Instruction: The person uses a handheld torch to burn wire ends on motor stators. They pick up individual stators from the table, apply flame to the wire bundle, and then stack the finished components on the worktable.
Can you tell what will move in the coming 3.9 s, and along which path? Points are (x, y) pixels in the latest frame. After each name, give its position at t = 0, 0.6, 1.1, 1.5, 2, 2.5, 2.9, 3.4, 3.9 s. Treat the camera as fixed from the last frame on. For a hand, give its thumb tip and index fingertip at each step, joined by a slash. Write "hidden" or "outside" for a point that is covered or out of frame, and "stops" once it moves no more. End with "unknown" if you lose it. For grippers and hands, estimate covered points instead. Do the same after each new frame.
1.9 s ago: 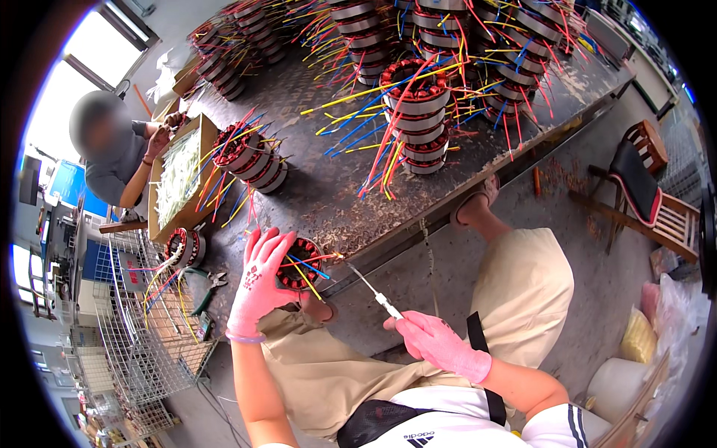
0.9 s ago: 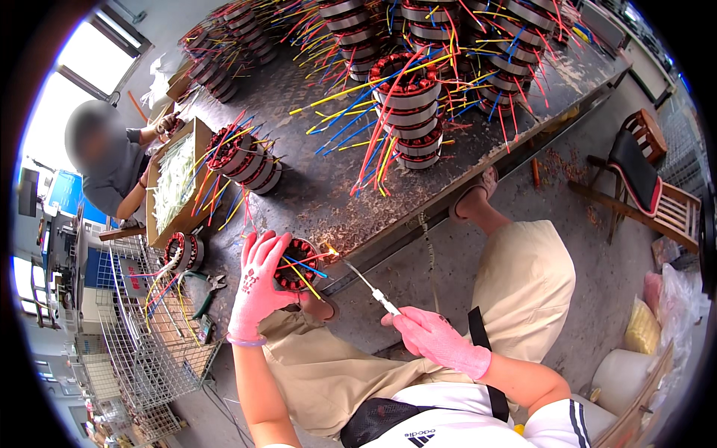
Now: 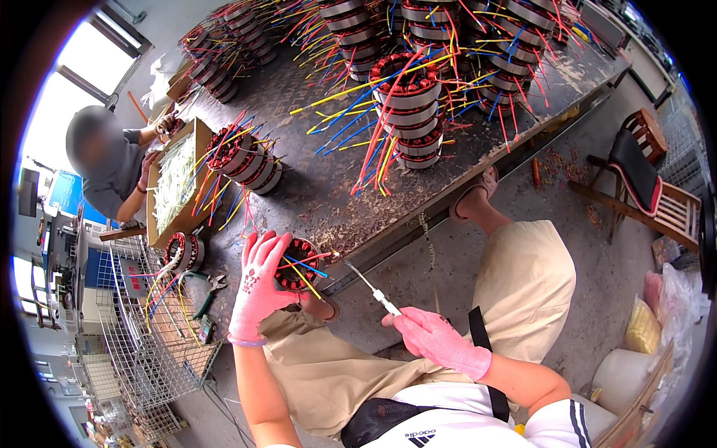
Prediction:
slim white handheld torch: (379, 296) (380, 296) (379, 295) (380, 297) (453, 294) (557, 252) (558, 242) (548, 244) (546, 254)
motor stator with colored wires: (294, 265) (293, 266) (293, 266) (293, 266) (297, 276) (204, 198) (218, 137) (223, 133) (217, 135)
right hand: (396, 320)/(386, 327) (397, 319)/(386, 326) (396, 320)/(386, 326) (397, 320)/(386, 326) (472, 326)/(451, 327) (568, 288)/(550, 302) (571, 279)/(543, 269) (563, 283)/(538, 274) (557, 294)/(531, 288)

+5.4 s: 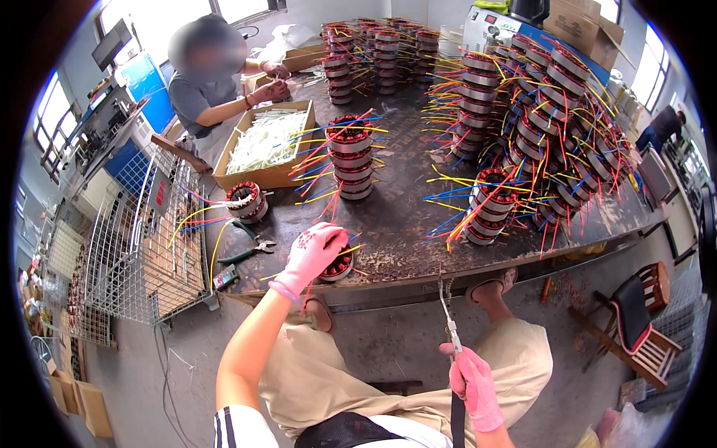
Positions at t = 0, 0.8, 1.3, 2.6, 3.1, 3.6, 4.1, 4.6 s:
left hand: (346, 242)/(343, 231) (340, 241)/(341, 223) (354, 265)/(363, 242) (336, 281)/(327, 230) (318, 276)/(322, 269) (335, 279)/(344, 302) (342, 289)/(337, 299) (345, 289)/(337, 295)

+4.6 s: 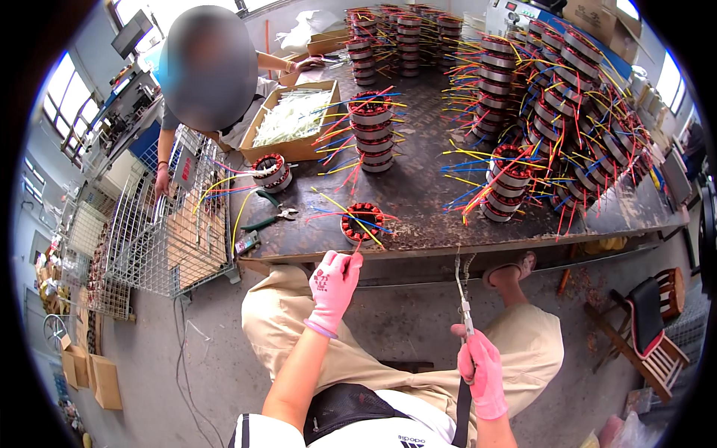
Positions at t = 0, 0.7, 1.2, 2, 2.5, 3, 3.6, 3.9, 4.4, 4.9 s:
slim white handheld torch: (466, 307) (459, 307) (445, 308) (430, 307) (420, 304) stops
left hand: (361, 258)/(353, 265) (345, 250)/(339, 227) (372, 254)/(368, 201) (384, 247)/(375, 201) (365, 256)/(362, 202) stops
right hand: (474, 334)/(454, 332) (467, 331)/(449, 330) (451, 333)/(437, 329) (437, 332)/(424, 330) (428, 330)/(414, 327) stops

